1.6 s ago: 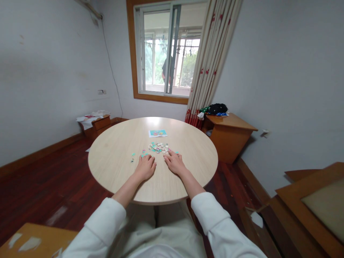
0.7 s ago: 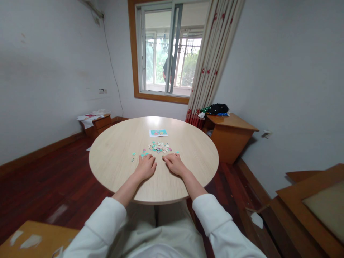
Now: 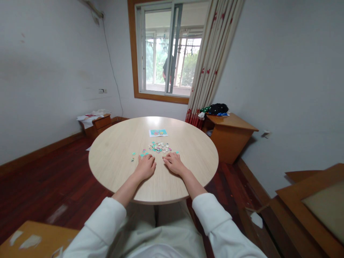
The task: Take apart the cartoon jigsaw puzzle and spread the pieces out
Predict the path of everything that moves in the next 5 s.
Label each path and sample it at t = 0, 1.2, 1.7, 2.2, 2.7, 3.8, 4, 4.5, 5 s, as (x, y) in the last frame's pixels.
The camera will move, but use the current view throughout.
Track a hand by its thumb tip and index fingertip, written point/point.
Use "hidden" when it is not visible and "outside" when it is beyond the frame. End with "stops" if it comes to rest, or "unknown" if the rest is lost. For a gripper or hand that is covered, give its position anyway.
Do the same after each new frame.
right hand: (164, 159)/(161, 160) (164, 157)/(163, 154) (165, 156)/(163, 156) (167, 155)/(165, 158) (167, 154)/(164, 159) (163, 157)/(163, 151) (161, 157)/(159, 155) (163, 156)/(161, 156) (164, 155)/(162, 157)

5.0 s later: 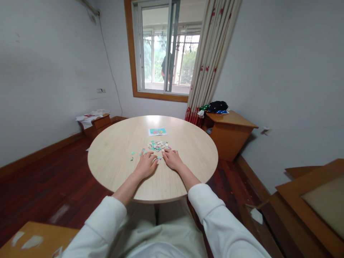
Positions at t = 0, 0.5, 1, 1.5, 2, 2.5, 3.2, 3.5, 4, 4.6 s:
right hand: (163, 153)/(161, 156) (163, 153)/(161, 150) (163, 153)/(161, 156) (163, 154)/(160, 152) (164, 153)/(162, 151) (166, 151)/(165, 151) (165, 153)/(161, 152) (164, 152)/(161, 150) (166, 151)/(165, 149) (165, 152)/(163, 151)

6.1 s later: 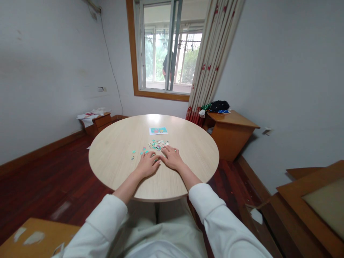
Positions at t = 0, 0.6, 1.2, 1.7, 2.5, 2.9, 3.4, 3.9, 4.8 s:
purple jigsaw piece: hidden hidden hidden hidden hidden hidden (170, 144) (182, 148) (180, 146)
right hand: (160, 155)/(161, 149) (161, 156)/(160, 152) (162, 154)/(159, 149) (157, 155)/(156, 150) (157, 155)/(156, 152) (156, 154)/(155, 149) (170, 144)/(168, 143) (184, 148)/(182, 149) (182, 148)/(178, 146)

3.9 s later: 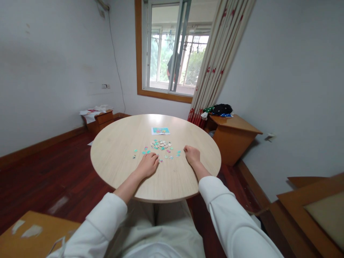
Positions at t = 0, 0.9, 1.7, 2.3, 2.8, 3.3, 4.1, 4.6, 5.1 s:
left hand: (158, 159)/(160, 158) (158, 159)/(160, 161) (155, 154)/(156, 160) (155, 154)/(156, 159) (154, 154)/(155, 159) (145, 151)/(148, 155) stops
right hand: (186, 150)/(184, 150) (184, 150)/(180, 147) (165, 150)/(164, 152) (165, 151)/(165, 152) (167, 147)/(166, 150) (154, 152)/(154, 153) (165, 149)/(162, 148) (160, 151)/(159, 152) (162, 151)/(162, 153)

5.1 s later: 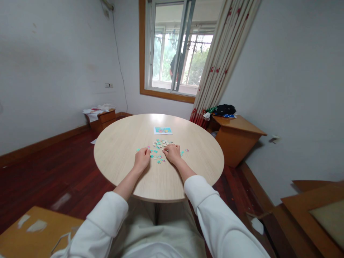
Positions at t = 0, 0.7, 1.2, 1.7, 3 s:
left hand: (148, 150)/(151, 155) (147, 150)/(150, 155) (148, 149)/(150, 155) (142, 147)/(146, 150) (152, 146)/(152, 147)
right hand: (163, 150)/(164, 152) (167, 149)/(166, 154) (163, 151)/(165, 153) (159, 148)/(158, 147) (155, 145)/(159, 141)

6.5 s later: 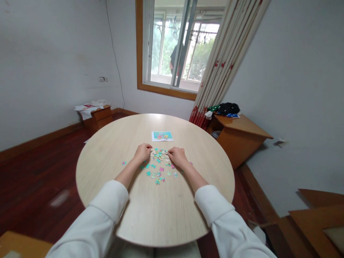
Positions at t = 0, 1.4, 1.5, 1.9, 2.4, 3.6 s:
teal jigsaw piece: (168, 152) (179, 148) stops
pale pink jigsaw piece: (151, 149) (152, 145) (152, 145) (151, 146) (149, 144) (144, 148)
left hand: (150, 149)/(153, 149) (152, 145)/(153, 146) (153, 144)/(153, 146) (152, 144)/(151, 145) (150, 143)/(150, 143) (142, 148)/(144, 151)
right hand: (169, 154)/(168, 155) (180, 146)/(178, 144) (180, 148)/(178, 146) (179, 150)/(177, 148) stops

